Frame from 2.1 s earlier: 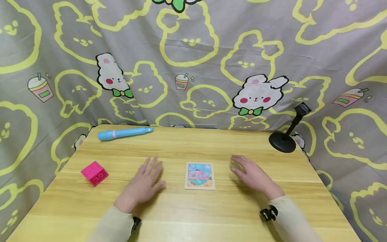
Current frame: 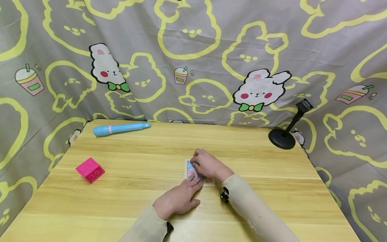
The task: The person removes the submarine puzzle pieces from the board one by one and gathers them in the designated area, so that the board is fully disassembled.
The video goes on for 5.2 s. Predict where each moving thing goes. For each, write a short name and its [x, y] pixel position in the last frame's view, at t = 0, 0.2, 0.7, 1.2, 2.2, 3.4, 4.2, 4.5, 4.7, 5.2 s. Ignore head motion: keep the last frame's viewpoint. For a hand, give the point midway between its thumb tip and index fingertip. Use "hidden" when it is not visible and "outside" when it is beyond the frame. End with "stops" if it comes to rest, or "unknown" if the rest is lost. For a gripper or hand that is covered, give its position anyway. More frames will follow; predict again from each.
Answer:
blue and lilac corner puzzle piece: [190, 165] [190, 165] [190, 164] [190, 163] [202, 156] [230, 147] stops
right hand: [191, 163] [191, 164] [192, 162] [191, 161] [203, 154] [232, 143] [197, 165] stops

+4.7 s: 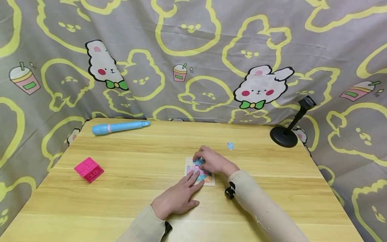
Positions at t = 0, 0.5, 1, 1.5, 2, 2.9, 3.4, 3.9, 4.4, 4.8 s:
light blue edge puzzle piece: [198, 162] [198, 161] [199, 160] [228, 150] [248, 148] stops
right hand: [197, 165] [197, 162] [200, 158] [230, 148] [250, 146] [249, 144] [219, 155] [205, 167] [205, 166] [208, 159]

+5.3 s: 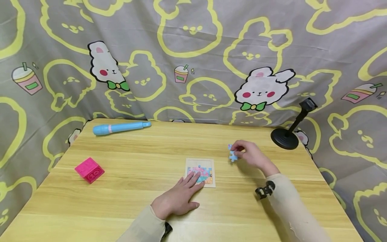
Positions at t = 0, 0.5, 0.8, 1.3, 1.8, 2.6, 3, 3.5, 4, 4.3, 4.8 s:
blue corner puzzle piece with pink spot: [233, 157] [264, 150] [266, 150] stops
pink and lilac edge puzzle piece: [190, 170] [190, 170] [190, 170] [190, 170] [190, 170] [190, 170] [190, 170] [193, 170] [194, 169] [195, 167] [215, 160]
right hand: [234, 153] [265, 147] [269, 147] [268, 146] [240, 149] [198, 167] [196, 168] [195, 167] [195, 167] [197, 164] [218, 158]

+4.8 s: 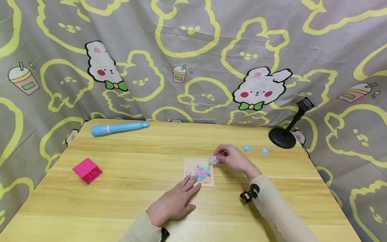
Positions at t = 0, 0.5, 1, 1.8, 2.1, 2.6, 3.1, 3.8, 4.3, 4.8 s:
pink and lilac edge puzzle piece: [213, 159] [227, 161] [229, 160] hidden hidden [229, 160] stops
pink puzzle piece with knobs: [198, 171] [198, 171] [198, 171] [198, 171] [198, 171] [199, 171] [200, 169] [199, 169] [216, 162] [243, 161]
right hand: [216, 158] [230, 158] [232, 157] [213, 161] [203, 168] [198, 169] [200, 166] [199, 166] [218, 159] [244, 157]

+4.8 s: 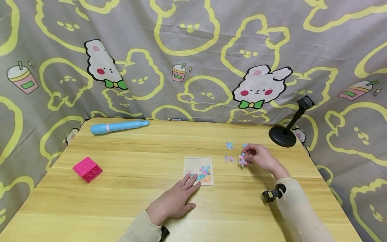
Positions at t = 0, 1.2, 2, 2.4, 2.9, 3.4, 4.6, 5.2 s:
right hand: [244, 156] [251, 157] [217, 164] [205, 170] [204, 171] [206, 167] stops

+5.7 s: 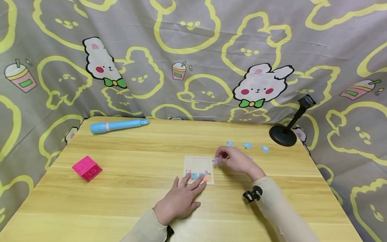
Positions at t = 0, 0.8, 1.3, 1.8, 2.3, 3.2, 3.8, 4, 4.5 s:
blue and pink edge puzzle piece: [218, 161] [263, 161] [266, 162] stops
right hand: [218, 160] [264, 158] [267, 160] [265, 155] [221, 162] [205, 177] [199, 176] [192, 175] [191, 173]

